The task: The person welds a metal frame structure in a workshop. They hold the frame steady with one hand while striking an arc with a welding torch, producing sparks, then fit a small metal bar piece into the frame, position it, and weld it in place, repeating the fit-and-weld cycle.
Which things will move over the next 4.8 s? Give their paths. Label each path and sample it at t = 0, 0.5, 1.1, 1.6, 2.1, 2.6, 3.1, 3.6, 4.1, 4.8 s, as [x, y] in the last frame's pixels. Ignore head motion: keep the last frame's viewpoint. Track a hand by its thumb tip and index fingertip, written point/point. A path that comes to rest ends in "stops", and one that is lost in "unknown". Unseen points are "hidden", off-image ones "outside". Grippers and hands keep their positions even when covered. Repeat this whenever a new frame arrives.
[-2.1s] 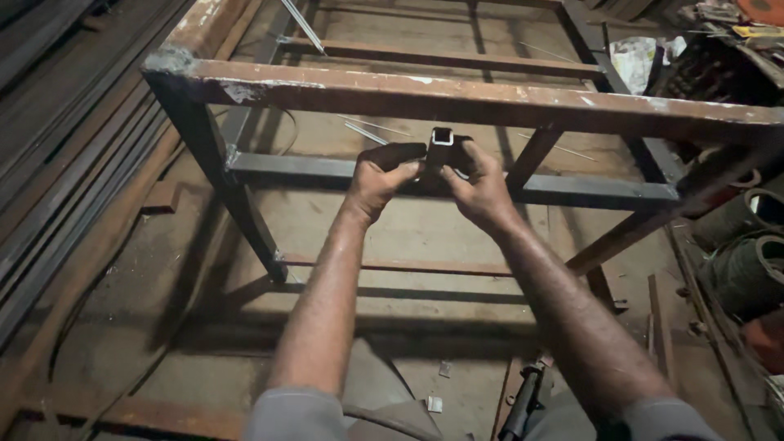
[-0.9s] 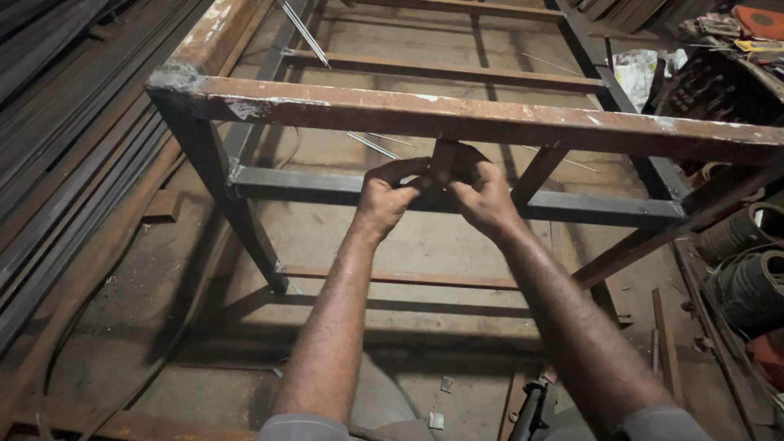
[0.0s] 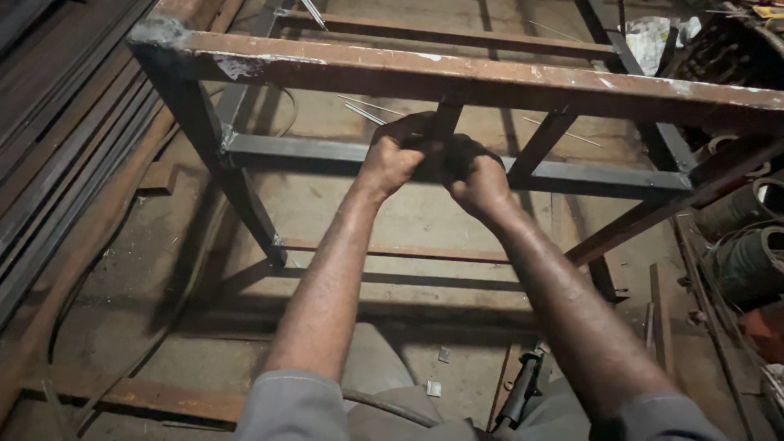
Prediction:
left hand: [436, 150]/[439, 119] [433, 149]/[437, 121] [431, 149]/[438, 120] [443, 122]/[443, 104] [441, 116]/[440, 104] [443, 113]/[442, 99] [444, 113]/[443, 100] [431, 150]/[434, 125] stops

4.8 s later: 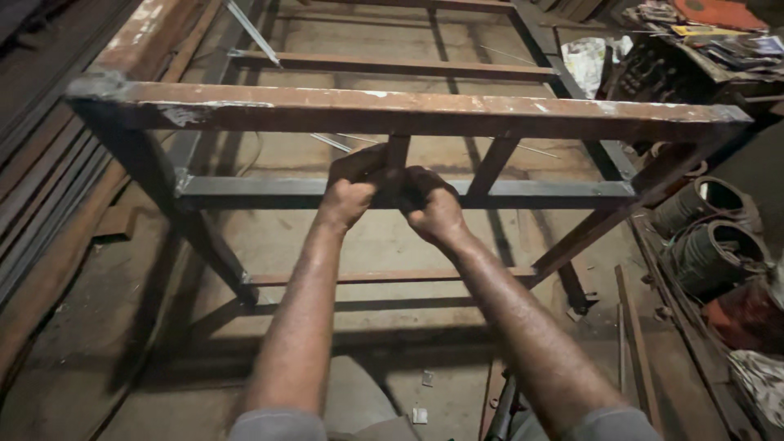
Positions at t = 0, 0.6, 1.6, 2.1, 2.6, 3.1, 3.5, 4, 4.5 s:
short rusty square tube: [394, 164] [399, 160] [398, 160] [399, 160] [399, 161] [399, 160] [400, 161] [384, 166] [369, 172]
right hand: [400, 197]/[401, 180] [403, 197]/[403, 185] [400, 195]/[402, 181] [399, 196]/[402, 183] [397, 196]/[400, 186] [397, 192]/[403, 180] [397, 198]/[401, 186] [427, 221]/[441, 197] [468, 410]/[477, 400]

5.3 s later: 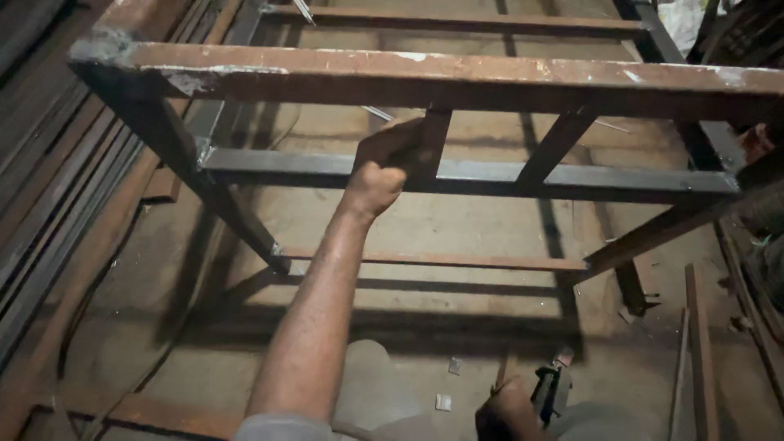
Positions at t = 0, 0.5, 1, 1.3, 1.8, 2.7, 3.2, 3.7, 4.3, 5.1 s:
short rusty square tube: [430, 145] [444, 137] [448, 136] [448, 137] [446, 138] stops
rusty metal bar offcut: [505, 382] [497, 278] [489, 222] [480, 227] [481, 216] [448, 289] [468, 366] stops
left hand: [427, 158]/[431, 125] [438, 149]/[441, 117] [445, 148]/[445, 117] [443, 149]/[445, 118] [441, 150]/[444, 120] [440, 151]/[444, 121] [440, 153]/[444, 121] [442, 151]/[446, 121] [429, 155]/[442, 120] [439, 152]/[443, 122]
right hand: [475, 390]/[505, 353] [522, 306]/[523, 273] [527, 238]/[527, 206] [520, 239]/[519, 211] [515, 235]/[520, 210] [475, 312]/[480, 297] [458, 263]/[465, 249] [452, 182]/[456, 164] [448, 184]/[453, 166] [444, 181]/[450, 169]

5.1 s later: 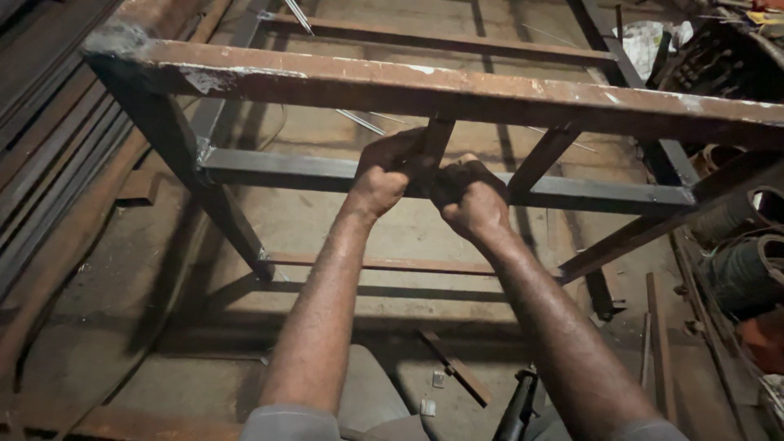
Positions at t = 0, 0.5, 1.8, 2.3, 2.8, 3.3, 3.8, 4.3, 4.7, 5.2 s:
welding electrode holder with red tip: [519, 403] [519, 403] [523, 389] [547, 339] [510, 269] [476, 253] stops
right hand: [432, 190]/[438, 179] [432, 187]/[437, 175] [518, 369]/[519, 369] [564, 354]/[549, 321] [487, 303]/[517, 247] [450, 279]/[474, 232] [443, 277]/[471, 230] [445, 278]/[469, 233] [444, 276]/[480, 227] [448, 279]/[483, 230]

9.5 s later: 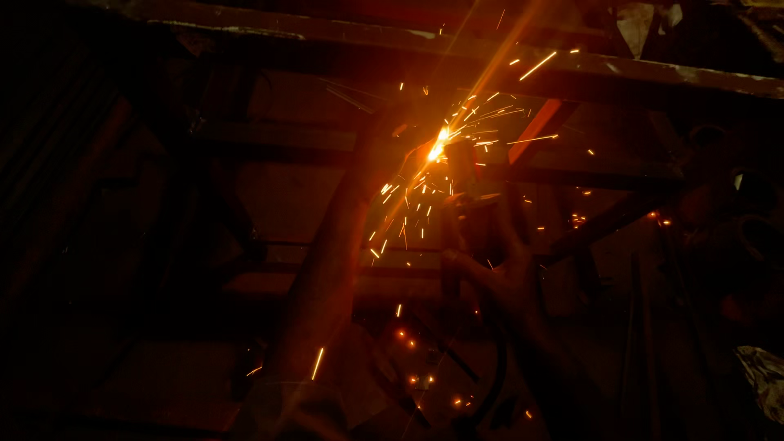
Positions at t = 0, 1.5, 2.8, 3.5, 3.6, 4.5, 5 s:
short rusty square tube: hidden [432, 126] [425, 112] [429, 124] stops
rusty metal bar offcut: [449, 345] [449, 345] [449, 345] [435, 330] [446, 301] [515, 173] [508, 147]
welding electrode holder with red tip: [474, 223] [504, 379] [541, 362] stops
left hand: [427, 131]/[431, 105] [413, 97]/[415, 82] [380, 81]/[382, 61] [392, 110]/[381, 99] [375, 122]/[355, 100] [430, 115]/[349, 45] [411, 130]/[344, 54]
right hand: [451, 250]/[472, 198] [503, 329]/[479, 330] [474, 350]/[470, 321] [427, 324]/[425, 325] [437, 316]/[434, 317] [549, 191]/[559, 159] [537, 156]/[543, 128]

